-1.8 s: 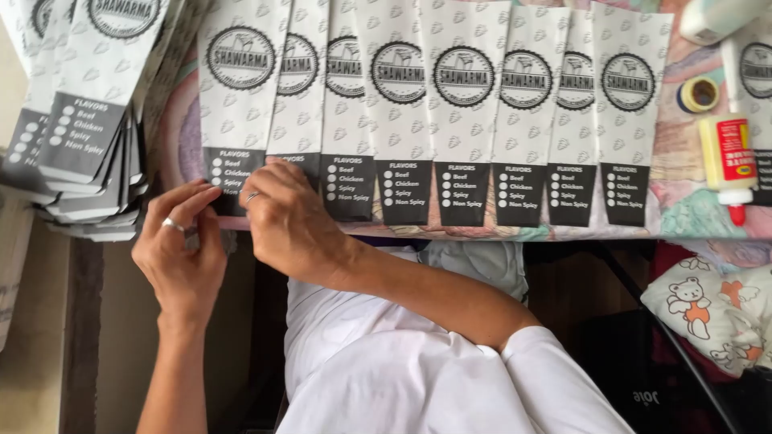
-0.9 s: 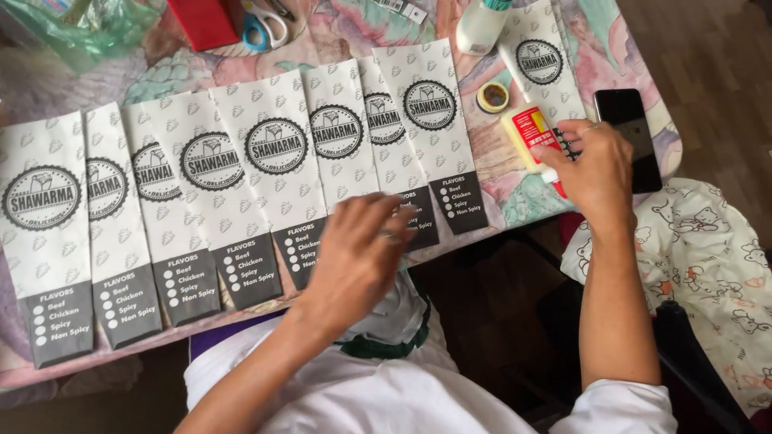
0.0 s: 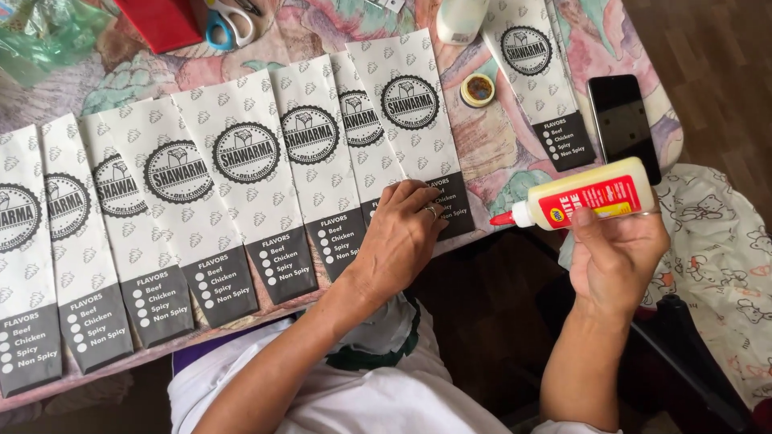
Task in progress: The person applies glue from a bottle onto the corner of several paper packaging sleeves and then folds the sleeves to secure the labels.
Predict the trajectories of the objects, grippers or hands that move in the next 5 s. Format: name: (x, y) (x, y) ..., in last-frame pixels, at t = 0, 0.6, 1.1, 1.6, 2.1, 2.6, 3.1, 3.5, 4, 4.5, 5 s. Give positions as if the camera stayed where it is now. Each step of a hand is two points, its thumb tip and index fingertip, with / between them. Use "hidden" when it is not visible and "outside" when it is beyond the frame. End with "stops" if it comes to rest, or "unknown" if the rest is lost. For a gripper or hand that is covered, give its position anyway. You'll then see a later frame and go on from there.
white glue bottle with red nozzle: (584, 199) (521, 219) (501, 224) (510, 225) (555, 222) (509, 225) (500, 225) (562, 223) (491, 231) (462, 237) (475, 238)
left hand: (441, 222)/(439, 212) (444, 248)/(438, 212) (444, 252)/(438, 209) (441, 248)/(437, 208) (447, 236)/(439, 211) (425, 220)/(437, 211) (422, 228)/(434, 211) (421, 226)/(435, 211) (398, 264)/(392, 243) (403, 278)/(392, 243) (388, 251)/(395, 241)
right hand: (583, 215)/(613, 183) (512, 236)/(545, 207) (485, 241)/(524, 217) (502, 240)/(534, 216) (554, 232)/(585, 221) (500, 240)/(541, 220) (497, 239)/(525, 216) (566, 235)/(591, 219) (488, 248)/(525, 220) (454, 254)/(486, 225) (473, 252)/(501, 226)

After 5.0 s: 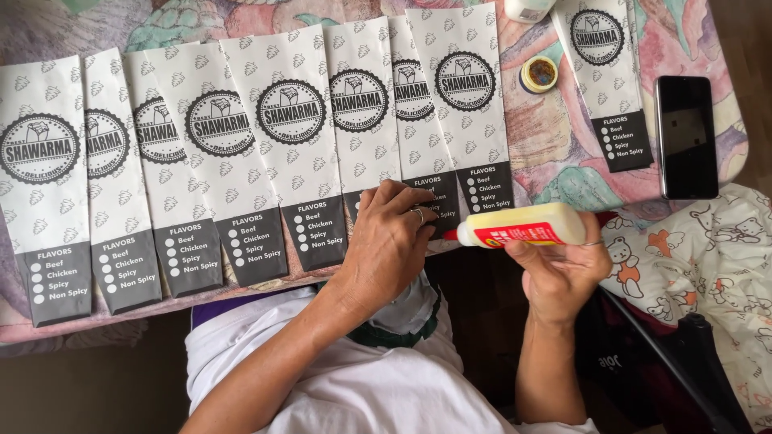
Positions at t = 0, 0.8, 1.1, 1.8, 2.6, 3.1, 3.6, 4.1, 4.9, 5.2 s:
white glue bottle with red nozzle: (520, 228) (543, 228) (486, 229) (469, 235) (472, 238) (480, 238) (405, 243) (383, 245) (363, 247) (419, 238)
left hand: (425, 230)/(434, 221) (393, 216)/(408, 206) (383, 256)/(377, 241) (381, 264)/(373, 241) (364, 238)/(376, 240) (343, 241)/(344, 238) (304, 263)/(305, 257) (312, 290)/(302, 254) (312, 296)/(300, 259) (309, 272)/(303, 253)
right hand: (514, 242)/(549, 219) (542, 245)/(576, 217) (479, 246)/(523, 217) (460, 250)/(495, 224) (466, 252)/(503, 226) (476, 253)/(521, 223) (396, 263)/(431, 228) (380, 264)/(405, 232) (359, 267)/(383, 237) (414, 254)/(445, 224)

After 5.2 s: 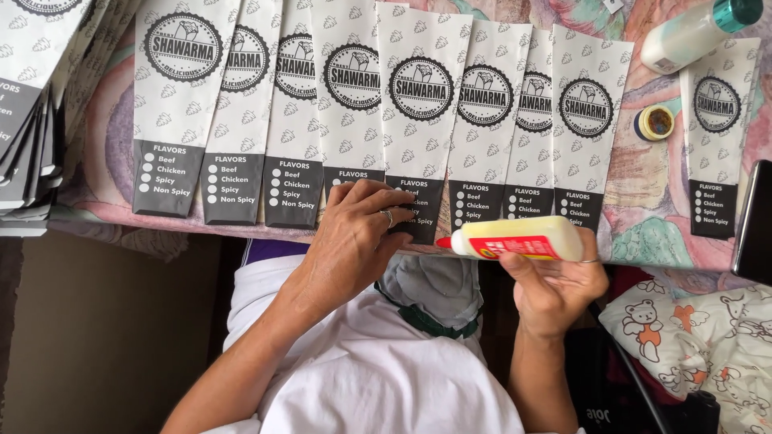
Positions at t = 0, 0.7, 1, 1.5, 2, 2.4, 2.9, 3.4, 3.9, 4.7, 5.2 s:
white glue bottle with red nozzle: (516, 240) (496, 240) (528, 240) (452, 225) (399, 217) (446, 226) (413, 222) (424, 207) (354, 203) (363, 207) (394, 211)
left hand: (408, 240)/(410, 221) (392, 222)/(413, 222) (392, 219)/(416, 218) (347, 234)/(348, 220) (342, 252)/(343, 220) (347, 231)/(344, 218) (326, 218)/(344, 217) (276, 207)/(276, 206) (286, 234)/(276, 214) (295, 220)/(289, 207) (272, 214)/(287, 209)
right hand: (507, 254)/(547, 234) (487, 254)/(526, 234) (525, 252)/(570, 231) (445, 242)/(483, 219) (388, 236)/(420, 209) (438, 242)/(474, 218) (401, 239)/(435, 213) (414, 225)/(453, 199) (342, 225)/(371, 195) (353, 226)/(382, 196) (385, 229)/(418, 201)

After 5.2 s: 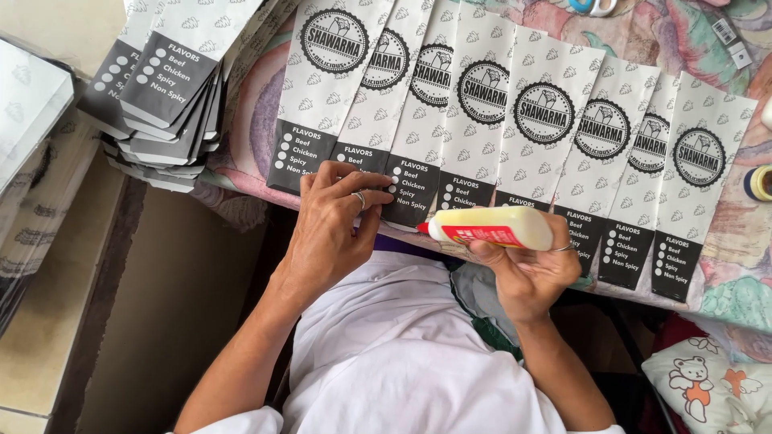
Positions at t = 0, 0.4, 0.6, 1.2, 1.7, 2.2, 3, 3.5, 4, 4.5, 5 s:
white glue bottle with red nozzle: (489, 228) (499, 227) (486, 228) (473, 227) (470, 207) (399, 191) (409, 199) (441, 203) (411, 173) (317, 161) (379, 166)
left hand: (376, 208)/(391, 206) (392, 227)/(393, 206) (396, 221)/(393, 203) (370, 208)/(391, 207) (344, 192)/(349, 186) (339, 221)/(350, 186) (345, 208)/(351, 184) (319, 196)/(351, 188) (293, 174)/(291, 167) (280, 205)/(289, 172) (293, 196)/(291, 169)
right hand: (477, 243)/(515, 222) (489, 242)/(533, 223) (474, 244)/(515, 227) (461, 243)/(500, 221) (462, 224)/(503, 200) (384, 213)/(415, 182) (397, 219)/(430, 190) (433, 224)/(467, 197) (402, 195)/(439, 162) (307, 183)/(331, 146) (376, 188)/(404, 156)

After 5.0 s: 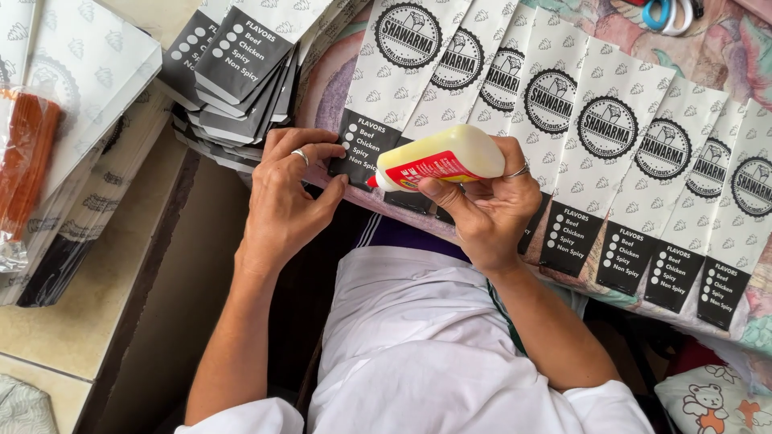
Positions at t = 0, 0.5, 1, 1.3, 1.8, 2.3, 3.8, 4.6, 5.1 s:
white glue bottle with red nozzle: (437, 160) (385, 152) (379, 139) (542, 143) outside outside outside stops
shawarma paper sleeve: (744, 217) (744, 217) (744, 217) (744, 217) (744, 217) (744, 217) outside outside outside
left hand: (342, 182)/(344, 154) (329, 173)/(342, 156) (321, 158)/(347, 155) (319, 165)/(355, 148) (490, 170)/(524, 160) (731, 316)/(769, 293) (709, 307)/(710, 307) (706, 318)/(706, 300) (698, 310)/(710, 301)
right hand: (429, 182)/(463, 153) (369, 175)/(400, 142) (360, 166)/(394, 123) (553, 172)/(628, 101) outside outside (754, 316)/outside (765, 312)/outside (770, 314)/outside

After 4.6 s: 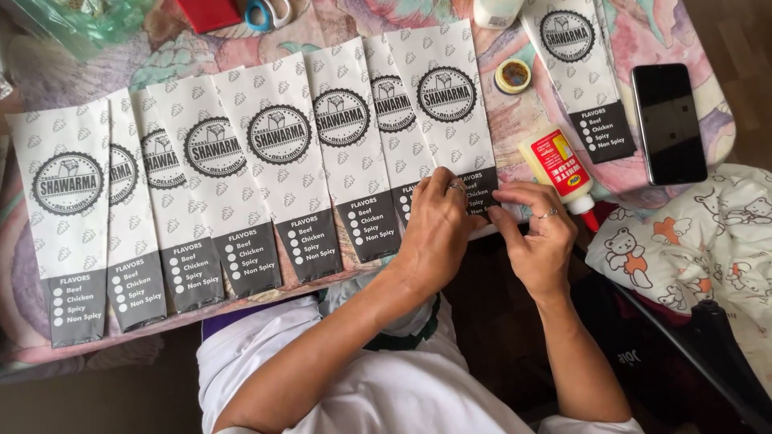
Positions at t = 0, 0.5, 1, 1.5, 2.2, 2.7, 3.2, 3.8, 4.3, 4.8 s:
left hand: (482, 223)/(466, 213) (466, 226)/(464, 214) (422, 246)/(426, 229) (423, 244)/(412, 245) (414, 241)/(406, 247) (407, 244)/(405, 238) (414, 245)/(407, 232) (401, 255)/(409, 244) (366, 267)/(362, 255) (366, 263)/(362, 264)
right hand: (487, 201)/(498, 191) (491, 199)/(501, 191) (453, 236)/(451, 223) (445, 237)/(443, 233) (436, 226)/(445, 232) (435, 222)/(438, 218) (432, 225)/(435, 220) (435, 226)/(417, 224) (387, 258)/(385, 253) (392, 247)/(394, 253)

